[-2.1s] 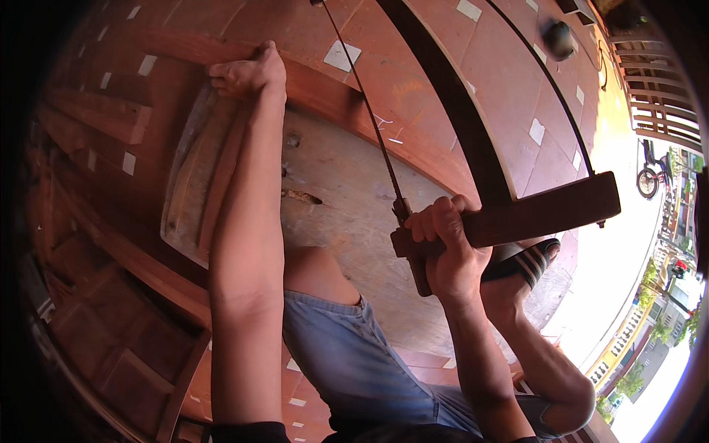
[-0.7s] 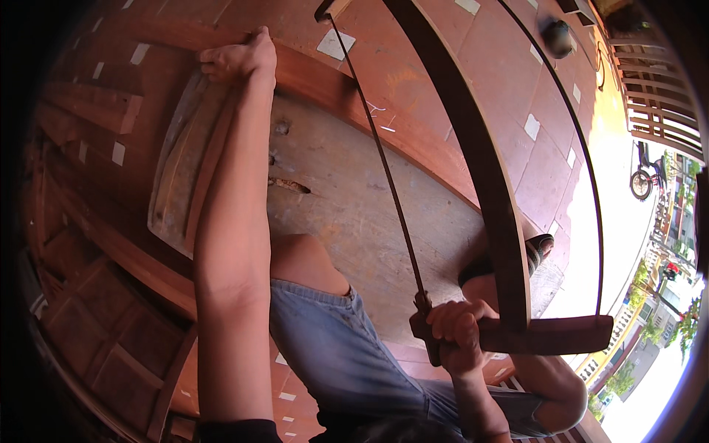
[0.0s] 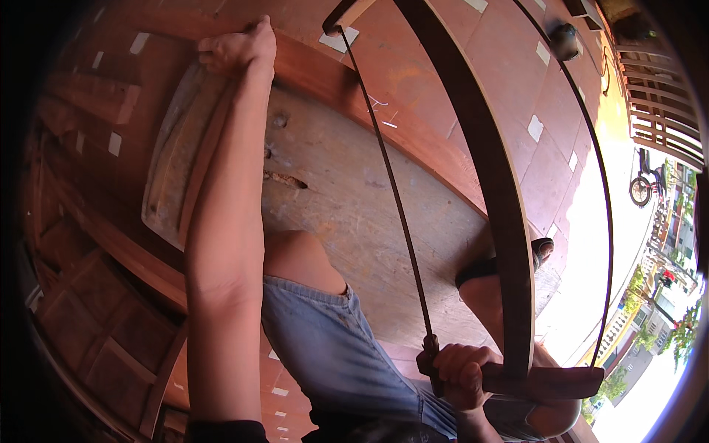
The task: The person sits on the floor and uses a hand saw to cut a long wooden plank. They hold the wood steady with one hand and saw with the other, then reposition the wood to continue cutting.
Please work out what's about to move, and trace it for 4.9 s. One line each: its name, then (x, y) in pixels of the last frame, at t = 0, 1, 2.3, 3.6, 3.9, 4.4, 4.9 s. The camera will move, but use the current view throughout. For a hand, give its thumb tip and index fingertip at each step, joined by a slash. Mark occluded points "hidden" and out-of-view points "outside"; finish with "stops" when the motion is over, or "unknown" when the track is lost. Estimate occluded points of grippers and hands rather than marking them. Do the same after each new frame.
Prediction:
wooden frame bow saw: (487, 150) (459, 80) (440, 61) (452, 84) (465, 128) outside outside
left hand: (268, 20)/(209, 48) (272, 19)/(214, 45) (268, 21)/(215, 46) (273, 20)/(215, 45) (271, 23)/(212, 50) (285, 15)/(211, 13) (302, 94)/(328, 48)
right hand: (477, 362)/(466, 368) (427, 173)/(426, 200) (424, 170)/(424, 193) (432, 197)/(430, 221) (458, 319)/(451, 333) (530, 0)/(531, 26) outside

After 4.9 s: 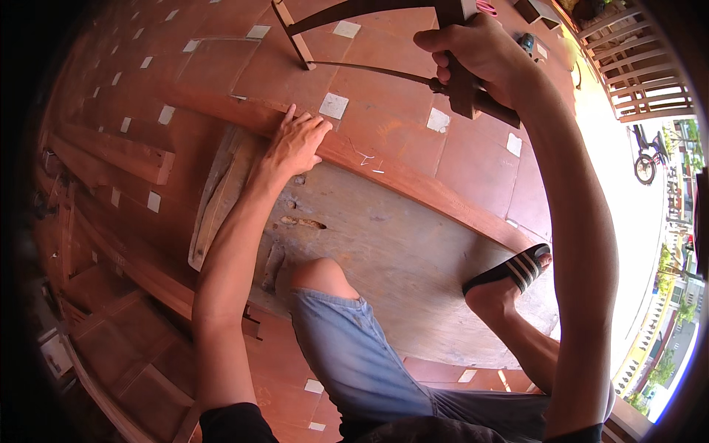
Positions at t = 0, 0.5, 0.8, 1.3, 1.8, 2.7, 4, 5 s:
wooden frame bow saw: (371, 9) (388, 15) (389, 7) (416, 57) (425, 120) (419, 136) (423, 143) (429, 161)
long reddish wooden plank with chalk marks: (352, 155) (351, 175) (352, 172) (359, 158) (358, 159) (353, 157) (355, 156) (371, 163)
left hand: (314, 159)/(327, 121) (310, 164)/(314, 152) (306, 169)/(314, 150) (323, 160)/(333, 130) (331, 164)/(343, 135) (331, 164)/(338, 132) (333, 158)/(327, 124) unknown
right hand: (418, 41)/(434, 53) (439, 36)/(451, 41) (431, 47)/(448, 59) (460, 139)/(472, 159) (446, 234)/(452, 258) (443, 256)/(449, 280) (436, 240)/(437, 262) (440, 279)/(443, 299)

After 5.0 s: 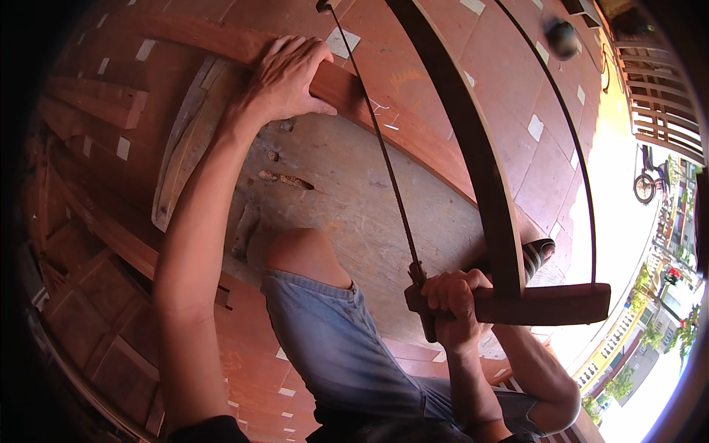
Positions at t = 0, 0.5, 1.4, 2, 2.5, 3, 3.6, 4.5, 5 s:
wooden frame bow saw: (471, 127) (476, 31) (642, 150) (605, 30) (599, 38) (599, 38) (598, 32) (601, 37) (592, 31)
long reddish wooden plank with chalk marks: (381, 113) (389, 118) (393, 111) (356, 102) (355, 116) (375, 177) (336, 239) (350, 237) (321, 277)
right hand: (461, 283)/(457, 304) (438, 136)/(428, 167) (629, 195)/(625, 191) (655, 75)/(663, 82) (657, 73)/(657, 63) (659, 74)/(657, 61) unknown

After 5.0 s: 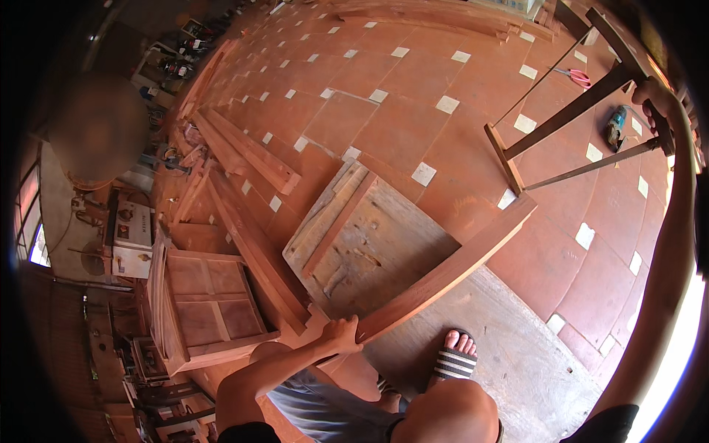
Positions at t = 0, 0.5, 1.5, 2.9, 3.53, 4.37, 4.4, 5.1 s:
wooden frame bow saw: (565, 116) (567, 116) (580, 235) (416, 160) (419, 167) (418, 169) (418, 166) (412, 156)
long reddish wooden plank with chalk marks: (371, 327) (386, 259) (390, 185) stops
left hand: (360, 346)/(350, 326) (380, 286)/(366, 267) (396, 206)/(377, 200) (398, 198)/(381, 172) stops
right hand: (635, 98)/(635, 95) (643, 101)/(648, 102) (603, 348)/(605, 353) (431, 240)/(440, 252) (431, 243)/(432, 259) (427, 240)/(425, 253) (426, 237)/(424, 251) (427, 227)/(427, 235)

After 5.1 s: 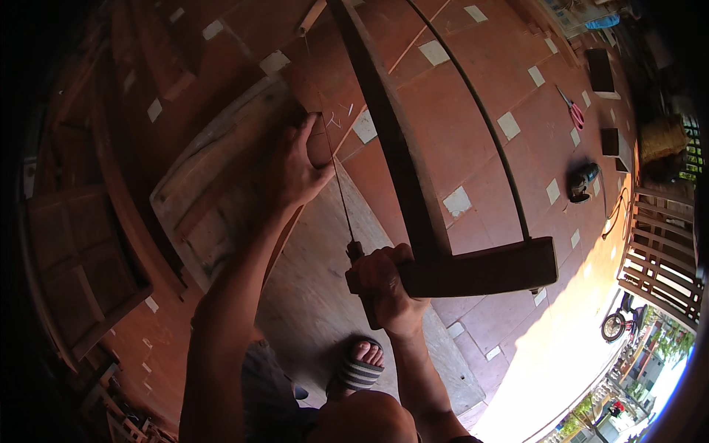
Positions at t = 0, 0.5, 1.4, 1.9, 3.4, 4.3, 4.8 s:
wooden frame bow saw: (393, 127) (391, 117) (413, 190) (388, 117) (393, 129) (441, 137) (439, 140)
left hand: (332, 164)/(312, 115) (333, 162)/(312, 114) (326, 158)/(319, 136) (323, 163)/(305, 141) (330, 163)/(307, 133) (341, 177)/(347, 127) (338, 139)/(292, 97)
right hand: (382, 260)/(377, 267) (378, 225)/(370, 230) (401, 353)/(400, 367) (369, 200)/(364, 211) (372, 213)/(367, 221) (398, 269)/(400, 281) (415, 298)/(415, 304)

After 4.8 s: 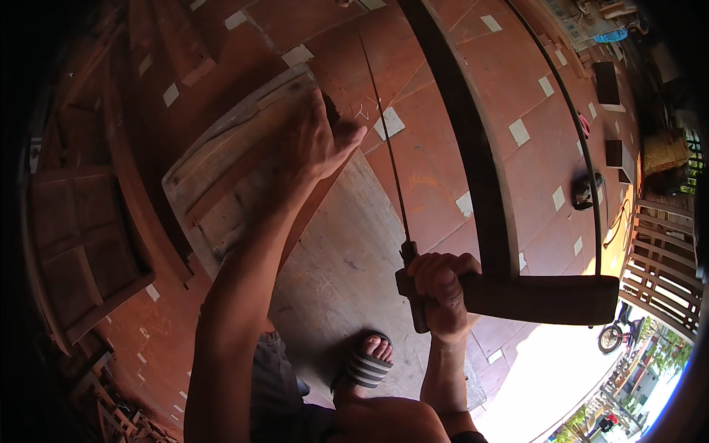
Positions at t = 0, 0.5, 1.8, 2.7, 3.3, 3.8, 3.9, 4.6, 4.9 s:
wooden frame bow saw: (471, 133) (435, 128) (440, 177) (450, 194) (459, 184) (424, 112) (435, 147) (435, 154) (428, 121)
left hand: (362, 133)/(319, 89) (350, 157)/(330, 129) (348, 153)/(326, 130) (349, 153)/(327, 129) (357, 153)/(335, 132) (350, 152)/(330, 136) (350, 155)/(330, 139) (350, 154)/(329, 137) (355, 153)/(334, 132)
right hand: (446, 278)/(442, 287) (423, 260)/(412, 269) (427, 324)/(422, 336) (433, 322)/(422, 340) (437, 359)/(434, 370) (411, 203)/(409, 225) (429, 292)/(426, 310) (425, 288)/(424, 308) (412, 217)/(410, 239)

